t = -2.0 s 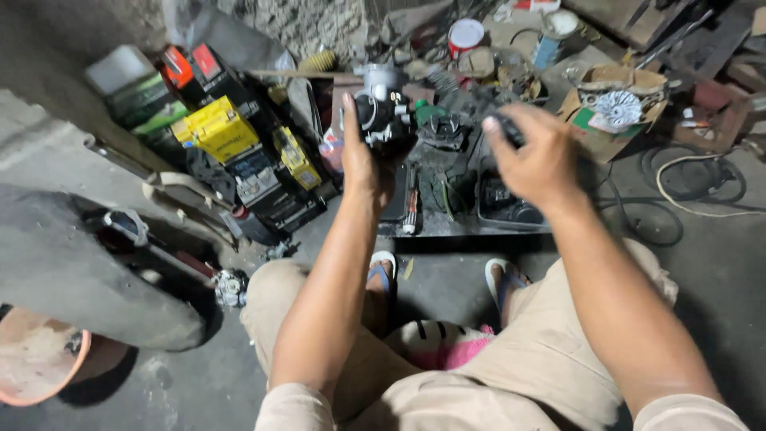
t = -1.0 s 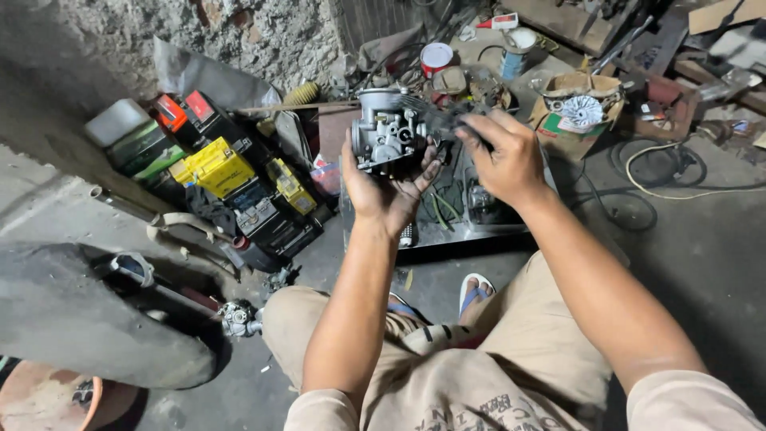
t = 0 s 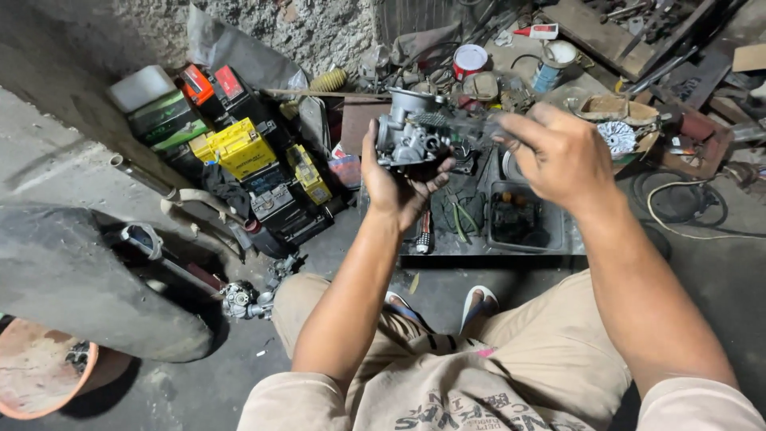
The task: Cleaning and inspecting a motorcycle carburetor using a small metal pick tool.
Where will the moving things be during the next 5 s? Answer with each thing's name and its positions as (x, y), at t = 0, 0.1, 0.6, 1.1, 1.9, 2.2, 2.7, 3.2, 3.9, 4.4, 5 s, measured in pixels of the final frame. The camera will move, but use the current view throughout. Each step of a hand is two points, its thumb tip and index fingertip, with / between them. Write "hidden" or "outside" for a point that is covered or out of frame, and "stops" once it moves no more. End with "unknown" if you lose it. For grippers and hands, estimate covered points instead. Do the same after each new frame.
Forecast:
silver metal carburetor: (412, 132) (417, 131) (416, 139) (408, 140) (416, 147) (410, 135) (392, 142) (399, 140) (398, 144) (405, 145) (394, 149)
small wire brush with green-black handle: (476, 127) (476, 123) (483, 126) (485, 132) (475, 136) (467, 153) (481, 175) (458, 178) (436, 192) (461, 196) (481, 183)
left hand: (369, 124)/(429, 122) (373, 125)/(434, 124) (372, 132)/(430, 129) (363, 135)/(424, 132) (375, 138)/(431, 141) (366, 134)/(424, 135) (342, 143)/(403, 131) (351, 147)/(414, 133) (349, 146)/(419, 132) (353, 151)/(425, 142) (351, 157)/(416, 145)
right hand: (511, 132)/(502, 117) (510, 132)/(500, 114) (527, 142)/(515, 120) (508, 141)/(519, 123) (502, 146)/(505, 131) (484, 164)/(494, 147) (489, 191)/(490, 180) (478, 201)/(476, 188) (456, 215)/(454, 204) (479, 216)/(477, 206) (499, 205)/(493, 194)

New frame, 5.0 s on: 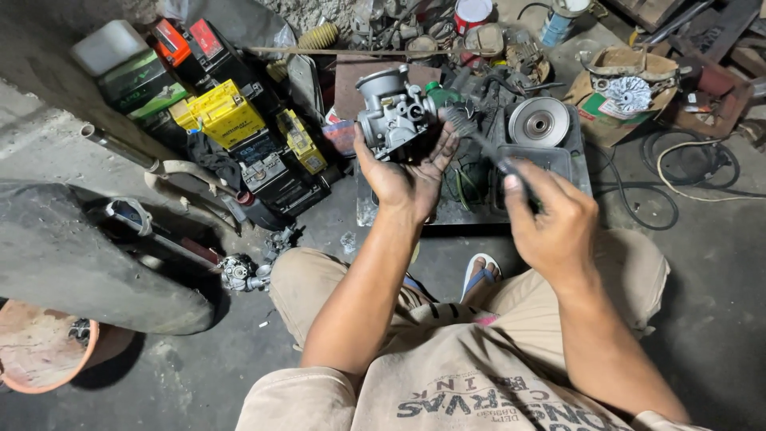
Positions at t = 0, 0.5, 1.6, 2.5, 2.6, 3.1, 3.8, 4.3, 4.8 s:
silver metal carburetor: (395, 115) (403, 121) (440, 136) (402, 137) stops
small wire brush with green-black handle: (492, 153) (490, 146) (475, 100) (539, 100) (478, 119) (482, 123) (491, 130) (459, 130) (477, 128)
left hand: (347, 124)/(419, 110) (352, 124)/(408, 104) (372, 120)/(462, 135) (405, 152)/(395, 152) (399, 151)/(375, 156) (400, 150)/(386, 151) (425, 148)/(381, 139) (426, 152)/(385, 141) (403, 154)/(391, 153)
right hand: (511, 178)/(505, 165) (500, 171)/(496, 156) (473, 111)/(479, 128) (553, 94)/(543, 107) (496, 139)/(491, 138) (429, 207)/(433, 202) (513, 140)/(514, 152) (475, 140)/(488, 145) (495, 143)/(488, 164)

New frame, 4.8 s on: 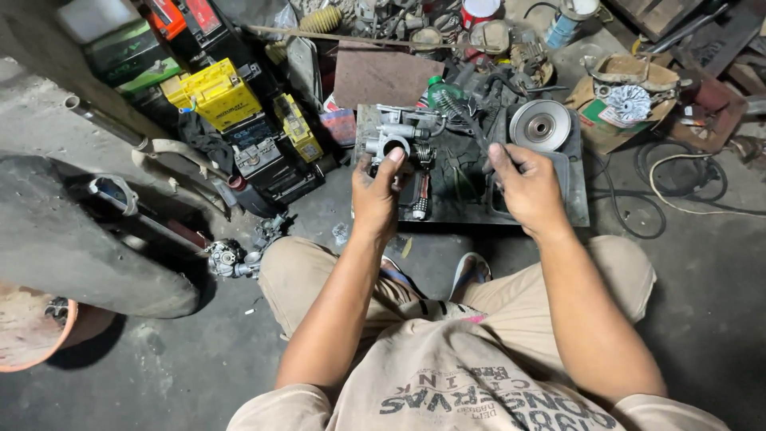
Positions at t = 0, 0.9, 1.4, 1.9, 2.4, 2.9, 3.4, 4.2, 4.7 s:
small wire brush with green-black handle: (478, 132) (469, 142) (478, 146) (488, 144) (481, 138) (467, 140) (474, 143) (476, 136) (484, 131)
left hand: (401, 155)/(389, 153) (413, 162)/(397, 155) (403, 160)/(379, 155) (398, 157)/(385, 155) (415, 158)/(391, 148) (439, 166)/(395, 140) (436, 163)/(384, 139) (406, 146)/(384, 139) (359, 125)/(394, 129)
right hand: (495, 148)/(488, 169) (490, 154)/(498, 162) (502, 157)/(510, 162) (508, 157)/(519, 164) (505, 149)/(504, 161) (488, 148)/(498, 156) (499, 153)/(514, 160) (492, 146)/(503, 152) (500, 137)/(512, 148)

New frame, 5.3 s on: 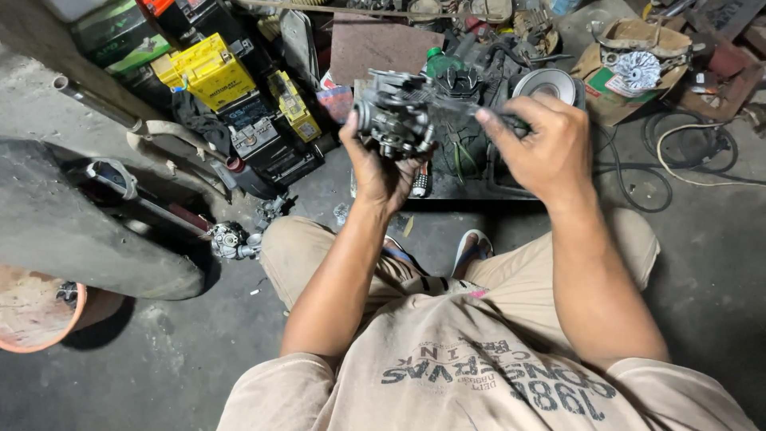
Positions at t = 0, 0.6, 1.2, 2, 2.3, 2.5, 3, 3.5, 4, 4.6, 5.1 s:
small wire brush with green-black handle: (469, 109) (456, 115) (474, 111) (469, 108) (469, 109) (481, 108) (477, 121) (463, 114) (484, 120) (477, 100) (471, 106)
left hand: (345, 101)/(397, 103) (349, 107)/(410, 115) (344, 112)/(407, 119) (404, 122)/(400, 116) (411, 123)/(394, 116) (394, 116)/(385, 111) (409, 119)/(392, 112) (418, 130)/(390, 113) (418, 128)/(383, 107) (417, 128)/(381, 104) (434, 135)/(370, 94)
right hand: (484, 115)/(504, 120) (468, 121)/(485, 129) (490, 116)/(502, 130) (489, 116)/(506, 128) (491, 117)/(504, 135) (508, 117)/(522, 132) (494, 129)/(498, 147) (488, 120)/(498, 139) (509, 129)/(517, 139) (496, 107)/(508, 123) (491, 114)/(508, 128)

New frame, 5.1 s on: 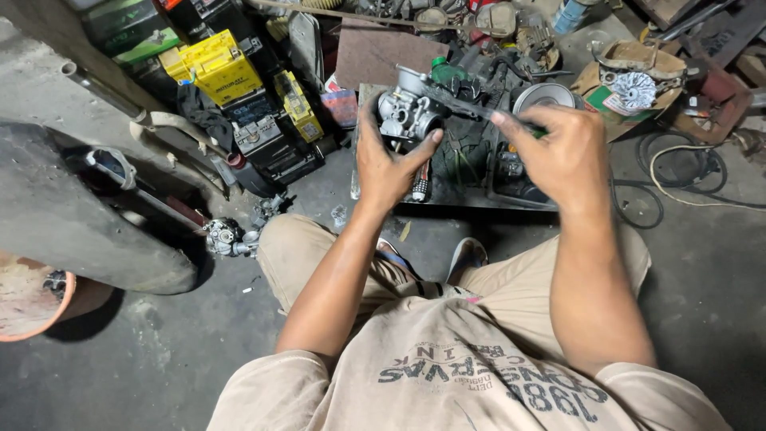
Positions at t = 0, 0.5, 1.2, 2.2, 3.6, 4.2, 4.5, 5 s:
silver metal carburetor: (409, 110) (419, 106) (425, 102) (412, 104) (404, 98) (400, 94) stops
small wire brush with green-black handle: (481, 111) (474, 108) (467, 96) (465, 110) stops
left hand: (443, 138)/(382, 95) (453, 138)/(383, 87) (444, 153)/(405, 82) (431, 141)/(403, 83) (427, 133)/(373, 80) (420, 133)/(364, 77) stops
right hand: (501, 119)/(515, 134) (489, 116)/(505, 122) (482, 106)/(499, 121) (482, 125)/(485, 122) (489, 126)/(486, 125) (492, 127)/(498, 117) (490, 130)/(496, 121) (489, 128)/(492, 120)

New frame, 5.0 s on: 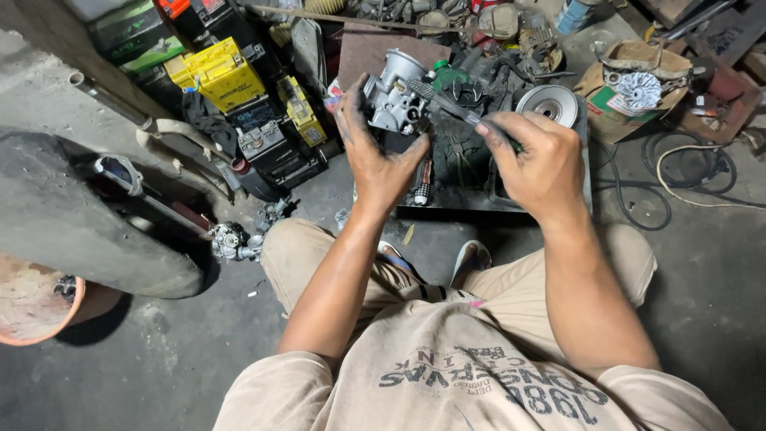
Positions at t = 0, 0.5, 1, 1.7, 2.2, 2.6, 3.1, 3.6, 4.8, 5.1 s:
small wire brush with green-black handle: (467, 116) (460, 113) (467, 113) (470, 108) (471, 112) (471, 107) (459, 108) (469, 89) (468, 107) (482, 107)
left hand: (421, 134)/(364, 80) (426, 139)/(373, 82) (422, 138)/(370, 81) (425, 127)/(357, 79) (422, 125)/(369, 87) (419, 120)/(372, 87) (424, 137)/(371, 83) (423, 145)/(385, 87) stops
right hand: (486, 131)/(490, 123) (480, 128)/(485, 117) (491, 132)/(497, 120) (488, 124)/(494, 114) (486, 125)/(491, 117) (489, 122)/(493, 111) (478, 122)/(484, 113) (488, 111)/(498, 105) (494, 129)/(494, 128) (499, 125)/(501, 125)

